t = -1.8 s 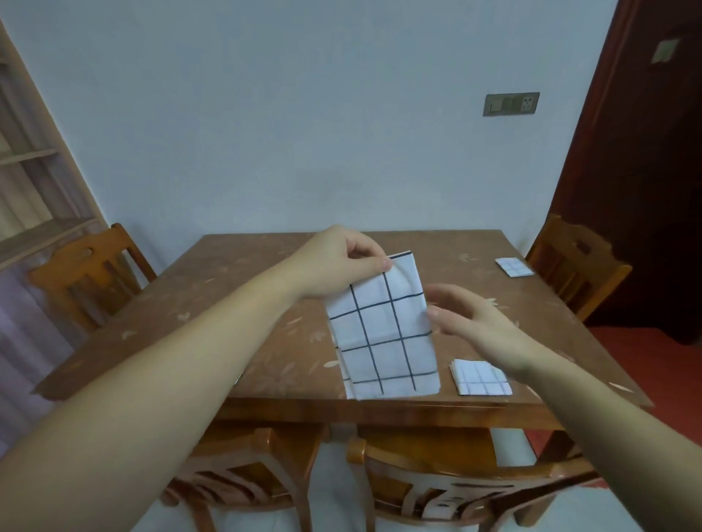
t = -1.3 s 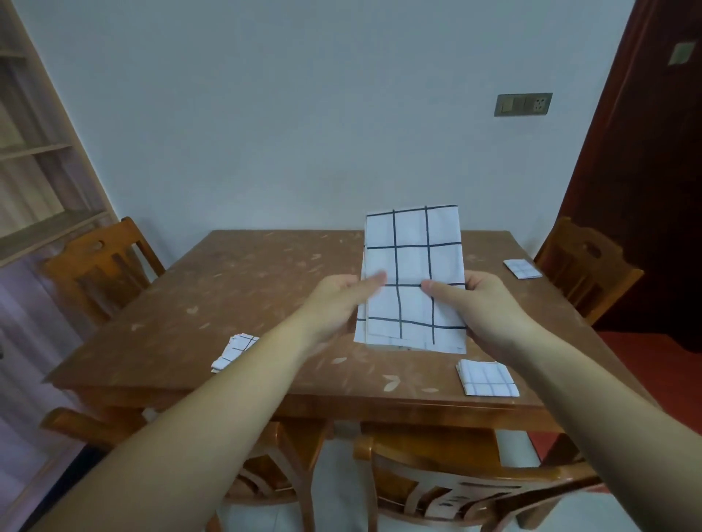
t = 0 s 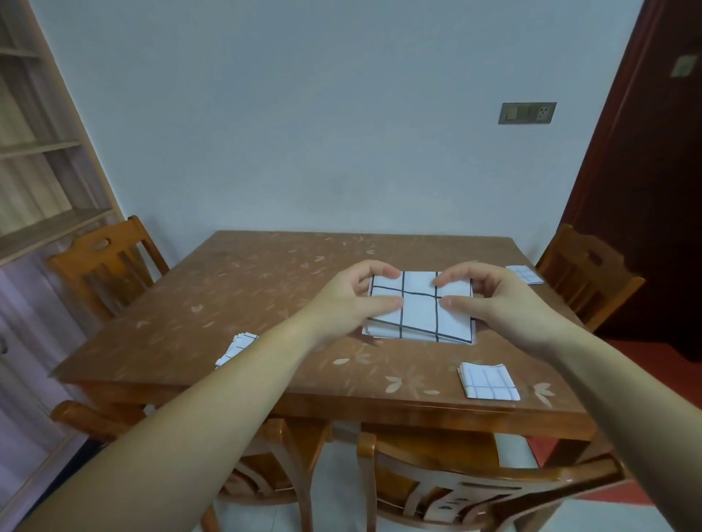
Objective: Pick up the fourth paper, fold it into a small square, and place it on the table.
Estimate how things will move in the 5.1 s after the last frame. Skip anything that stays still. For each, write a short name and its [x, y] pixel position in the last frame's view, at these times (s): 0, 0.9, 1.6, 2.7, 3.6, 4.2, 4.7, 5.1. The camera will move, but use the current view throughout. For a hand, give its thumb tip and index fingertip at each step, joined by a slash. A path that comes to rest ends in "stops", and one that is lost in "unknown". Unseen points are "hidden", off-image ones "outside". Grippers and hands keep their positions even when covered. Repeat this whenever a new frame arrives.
white napkin with black grid: [420, 306] [317, 285] outside outside [159, 274] [181, 269] stops
left hand: [398, 297]/[401, 281] [295, 308]/[284, 246] outside outside [139, 281]/[145, 283] [167, 277]/[161, 279] [174, 286]/[183, 276] [172, 281]/[182, 272]
right hand: [442, 299]/[434, 288] [339, 278]/[346, 296] outside outside [158, 284]/[154, 284] [189, 276]/[190, 279] [181, 279]/[195, 274] [184, 275]/[195, 268]

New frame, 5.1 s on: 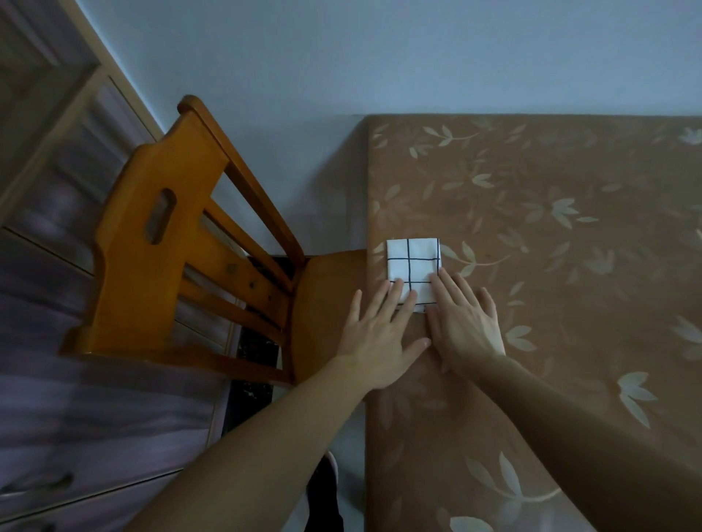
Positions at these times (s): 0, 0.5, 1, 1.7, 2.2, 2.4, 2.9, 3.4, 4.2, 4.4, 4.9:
left hand: [428, 335]/[412, 285] [426, 340]/[410, 290] [415, 324]/[398, 270] outside unknown
right hand: [433, 302]/[436, 270] [430, 307]/[434, 276] [460, 310]/[476, 266] outside unknown

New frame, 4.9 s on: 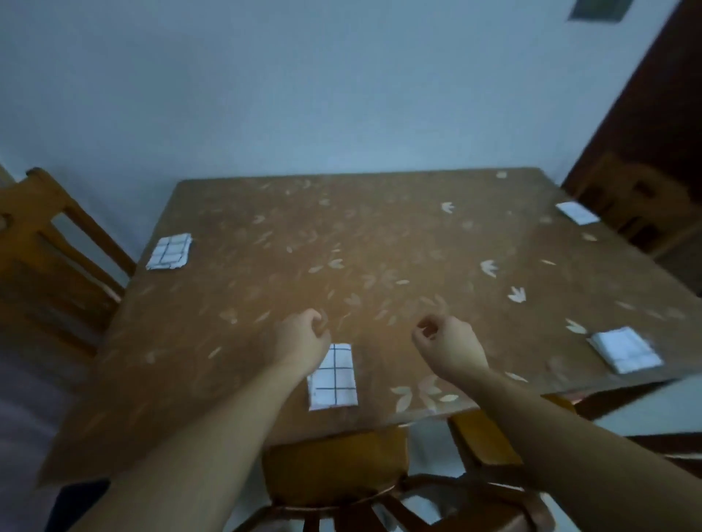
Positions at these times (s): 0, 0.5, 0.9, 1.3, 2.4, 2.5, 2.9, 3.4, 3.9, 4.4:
white napkin with pale blue grid: [625, 349] [625, 349] [625, 349] [625, 349] [600, 344] [591, 344] [585, 347] [583, 344] [589, 343] [589, 343]
left hand: [329, 328]/[323, 318] [555, 356]/[534, 322] outside/[670, 363] [666, 349]/[634, 338] [584, 356]/[573, 357] [576, 356]/[564, 357] [573, 362]/[561, 360] [570, 358]/[560, 357] [631, 316]/[609, 303] outside
right hand: [415, 327]/[416, 328] [678, 388]/[671, 368] outside outside [630, 351]/[629, 353] [622, 352]/[622, 353] [617, 355]/[611, 357] [617, 354]/[613, 358] [677, 315]/[665, 311] outside

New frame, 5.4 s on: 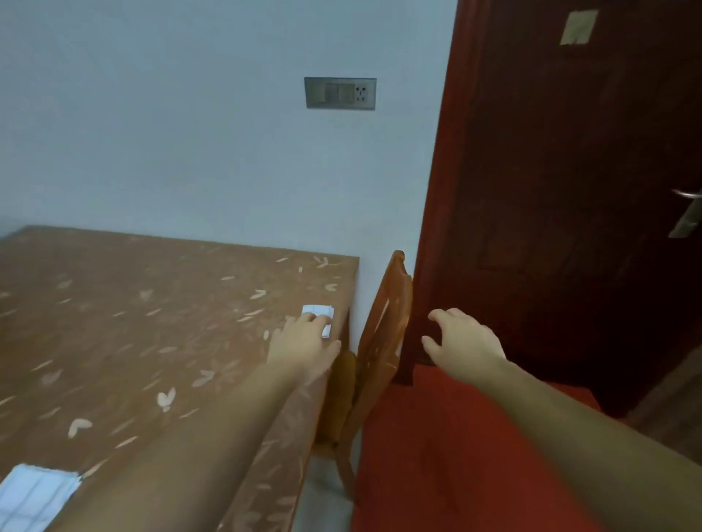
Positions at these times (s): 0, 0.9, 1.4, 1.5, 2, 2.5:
white napkin with pale blue grid: [319, 318] [319, 318] [319, 318] [319, 318] [310, 317] [305, 319]
left hand: [336, 338]/[329, 321] [315, 311]/[300, 314] [312, 324]/[297, 339] [318, 328]/[314, 336] [313, 331]/[307, 339] [309, 334]/[307, 340]
right hand: [425, 330]/[429, 314] [353, 272]/[355, 271] [325, 284]/[327, 288] [325, 289]/[328, 293] [322, 305]/[325, 302] [320, 307]/[317, 308]

